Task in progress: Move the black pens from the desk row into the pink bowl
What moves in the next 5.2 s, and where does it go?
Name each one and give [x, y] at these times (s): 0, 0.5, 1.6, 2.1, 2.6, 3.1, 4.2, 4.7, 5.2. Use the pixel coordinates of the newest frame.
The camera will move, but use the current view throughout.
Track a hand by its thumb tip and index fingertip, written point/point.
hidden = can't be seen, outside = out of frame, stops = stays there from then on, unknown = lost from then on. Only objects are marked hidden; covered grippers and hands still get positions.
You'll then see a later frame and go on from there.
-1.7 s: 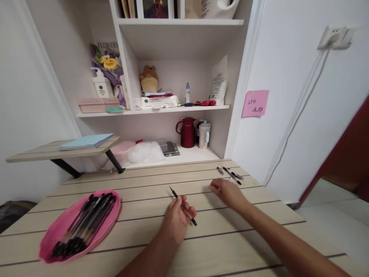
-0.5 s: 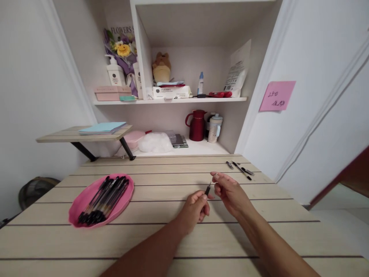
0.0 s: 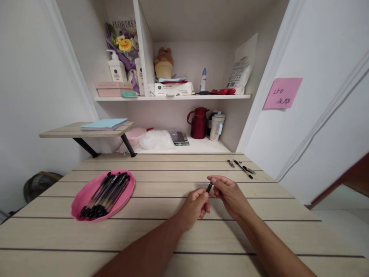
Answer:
black gel pen: [208, 191] [208, 192] [209, 193] [210, 192] [210, 192] [210, 193] [201, 196] [201, 199] [202, 200]
clear and black pen cap: [231, 163] [231, 163] [231, 163] [231, 163] [231, 163] [231, 163] [224, 162] [215, 167] [208, 181]
small silver pen tip: [212, 182] [211, 184] [212, 186] [215, 184] [214, 185] hidden [206, 177] [207, 179] hidden
left hand: [208, 193]/[213, 198] [210, 194]/[214, 199] [211, 196]/[215, 201] [210, 195]/[217, 198] [211, 195]/[217, 199] [211, 195]/[217, 198] [203, 187]/[209, 191] [204, 191]/[210, 195] [205, 194]/[211, 198]
right hand: [212, 179]/[209, 178] [211, 183]/[212, 187] [214, 183]/[214, 188] [215, 183]/[211, 184] [213, 187]/[212, 185] [214, 185]/[213, 188] [227, 167]/[225, 167] [214, 169]/[216, 169] [206, 183]/[206, 179]

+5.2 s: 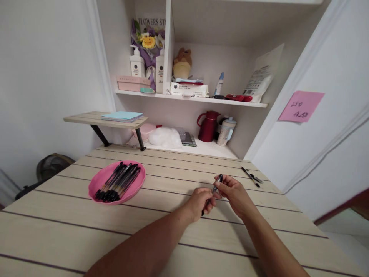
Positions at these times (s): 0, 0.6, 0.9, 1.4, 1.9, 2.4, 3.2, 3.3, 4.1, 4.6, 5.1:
black gel pen: [210, 199] [211, 195] [205, 180] [128, 163] hidden hidden hidden hidden hidden hidden hidden
clear and black pen cap: [219, 182] [217, 183] [209, 173] [131, 160] hidden hidden hidden hidden hidden hidden hidden
black gel pen: [250, 177] [250, 177] [250, 177] [250, 177] [250, 177] [251, 174] [217, 184] [218, 184] [218, 185] [224, 194] [213, 204]
small silver pen tip: hidden hidden hidden hidden hidden hidden hidden hidden hidden [237, 174] [226, 181]
left hand: [214, 194]/[219, 199] [213, 196]/[215, 199] [207, 181]/[210, 182] [129, 168]/[129, 170] [143, 168]/[143, 169] [221, 197]/[220, 199] [213, 177]/[215, 180] [214, 177]/[215, 180] [217, 178]/[219, 183] [226, 188]/[232, 190] [217, 198]/[222, 201]
right hand: [217, 183]/[216, 179] [213, 183]/[212, 184] [219, 181]/[213, 185] [210, 191]/[210, 195] [214, 185]/[214, 191] [255, 181]/[257, 183] [240, 172]/[242, 178] [251, 166]/[251, 170] [235, 163]/[233, 163] [242, 175]/[238, 173] [229, 182]/[226, 181]

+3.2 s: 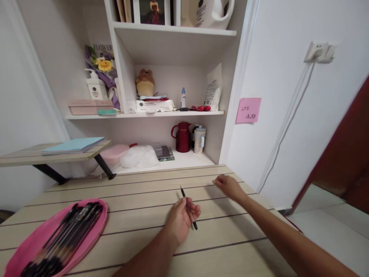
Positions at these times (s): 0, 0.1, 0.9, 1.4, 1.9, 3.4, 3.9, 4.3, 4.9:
black gel pen: [189, 209] [189, 208] [190, 210] [194, 221] [182, 240] [187, 231] stops
small silver pen tip: hidden hidden hidden [207, 191] [194, 204] [195, 214] stops
left hand: [187, 198]/[189, 201] [187, 198]/[190, 200] [191, 199]/[195, 202] [197, 211]/[205, 211] [187, 229]/[196, 228] [188, 232]/[196, 235] stops
right hand: [215, 183]/[218, 189] [224, 173]/[225, 177] [210, 174]/[209, 174] [209, 191]/[208, 188] [196, 205]/[195, 204] [194, 214]/[190, 212] [193, 217]/[192, 216] [193, 217]/[194, 216] [194, 217]/[191, 212]

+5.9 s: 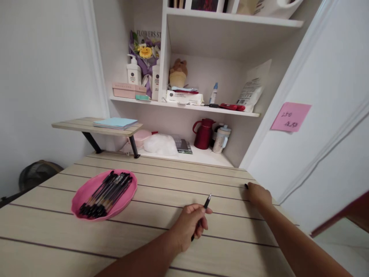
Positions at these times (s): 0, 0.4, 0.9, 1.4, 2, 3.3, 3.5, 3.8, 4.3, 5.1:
black gel pen: [202, 215] [201, 215] [200, 218] [198, 218] [200, 208] [112, 182] [112, 183] [113, 183] hidden hidden
clear and black pen cap: [247, 186] [219, 181] [209, 194] [204, 198] [205, 199] hidden hidden hidden hidden hidden
left hand: [205, 209]/[210, 213] [204, 209]/[209, 213] [204, 212]/[210, 215] [203, 213]/[207, 216] [201, 213]/[203, 217] [104, 189]/[107, 188] [105, 190]/[108, 190] [107, 188]/[109, 190] [145, 221]/[151, 198] [141, 180]/[143, 158]
right hand: [250, 191]/[247, 190] [217, 183]/[219, 182] [209, 194]/[211, 192] [204, 199]/[202, 197] [204, 200]/[200, 202] [198, 226]/[205, 239] [198, 228]/[205, 238] [197, 228]/[200, 236] [225, 243]/[232, 229] [221, 187]/[242, 172]

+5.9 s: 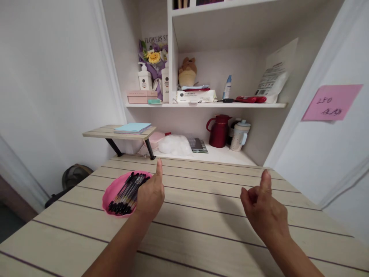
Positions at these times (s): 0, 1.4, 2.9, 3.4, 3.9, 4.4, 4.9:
pink plastic bowl: [129, 193] [142, 197] [165, 193] [163, 189] stops
left hand: [158, 182]/[159, 162] [124, 203]/[126, 197] [144, 191]/[147, 191] [143, 185]/[144, 185] [153, 179]/[152, 179] [184, 170]/[185, 186] [181, 157]/[180, 175]
right hand: [245, 192]/[267, 174] [222, 204]/[226, 213] [227, 214]/[237, 227] [228, 213]/[238, 227] [236, 204]/[244, 220] [270, 183]/[258, 195] [277, 162]/[260, 175]

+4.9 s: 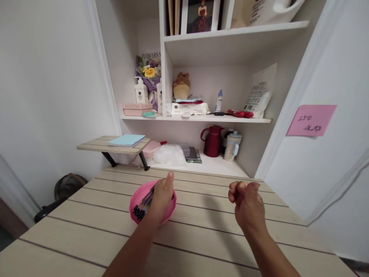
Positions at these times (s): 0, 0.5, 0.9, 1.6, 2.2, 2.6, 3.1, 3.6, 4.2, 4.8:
black gel pen: hidden hidden hidden hidden [150, 194] [190, 220] [210, 239] [210, 246] [203, 248] [201, 251]
clear and black pen cap: hidden hidden hidden hidden hidden [196, 207] [213, 232] [236, 227] [219, 226] [220, 226]
left hand: [171, 175]/[169, 193] [170, 173]/[169, 191] [169, 172]/[169, 191] [161, 180]/[156, 185] [149, 199]/[148, 199] [187, 226]/[188, 221] [214, 240]/[216, 244] [212, 249]/[215, 255] [208, 238]/[210, 245] [206, 235]/[208, 243]
right hand: [256, 184]/[242, 195] [243, 183]/[237, 197] [244, 183]/[237, 197] [215, 199]/[218, 205] [200, 254]/[210, 263] [207, 225]/[201, 225] [213, 220]/[208, 230] [240, 212]/[239, 221] [208, 219]/[212, 229] [210, 218]/[209, 226]

